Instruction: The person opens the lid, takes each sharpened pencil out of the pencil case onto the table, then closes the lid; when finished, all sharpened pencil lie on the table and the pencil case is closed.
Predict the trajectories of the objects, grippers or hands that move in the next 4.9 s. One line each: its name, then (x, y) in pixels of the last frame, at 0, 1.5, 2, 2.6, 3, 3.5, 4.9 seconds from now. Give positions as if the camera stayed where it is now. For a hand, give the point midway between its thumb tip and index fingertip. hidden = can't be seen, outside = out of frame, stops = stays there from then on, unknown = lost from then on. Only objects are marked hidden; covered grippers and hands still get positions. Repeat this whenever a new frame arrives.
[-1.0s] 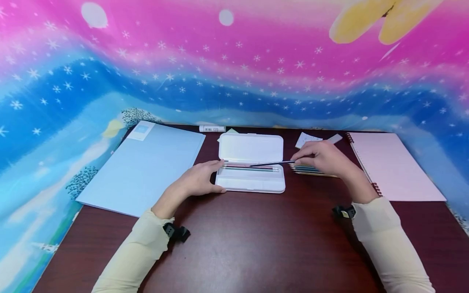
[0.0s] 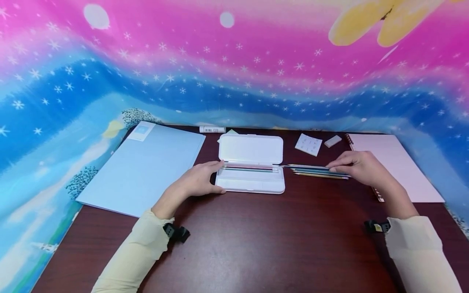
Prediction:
dark blue pencil: (311, 168) (322, 176) stops
teal pencil: (250, 168) (250, 168) (250, 168) (250, 168) (251, 172) (251, 174) (301, 164)
right hand: (325, 169) (334, 177) (312, 166) (262, 170) (257, 174) (255, 176) (314, 164)

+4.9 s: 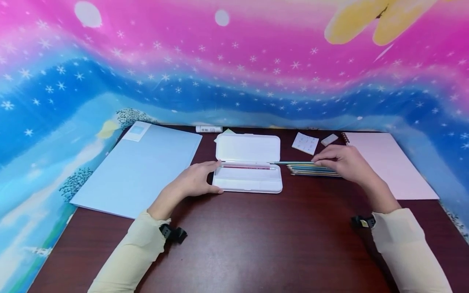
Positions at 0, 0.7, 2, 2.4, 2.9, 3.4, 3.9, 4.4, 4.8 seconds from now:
teal pencil: (298, 163) (317, 171) (318, 178) stops
red pencil: (248, 167) (248, 167) (248, 167) (248, 167) (248, 167) (248, 169) (247, 176) (246, 178) (250, 173)
right hand: (311, 163) (336, 173) (317, 172) (284, 165) (258, 167) (252, 172) (251, 176) (251, 178) (255, 173)

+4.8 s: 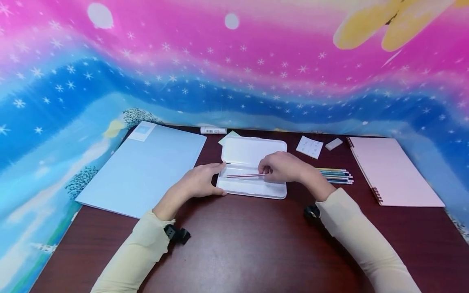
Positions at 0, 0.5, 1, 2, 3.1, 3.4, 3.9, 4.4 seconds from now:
red pencil: (254, 175) (275, 162) (307, 166) (325, 186) stops
right hand: (259, 175) (286, 164) (316, 168) (334, 185) (303, 161) (281, 147) (270, 154) unknown

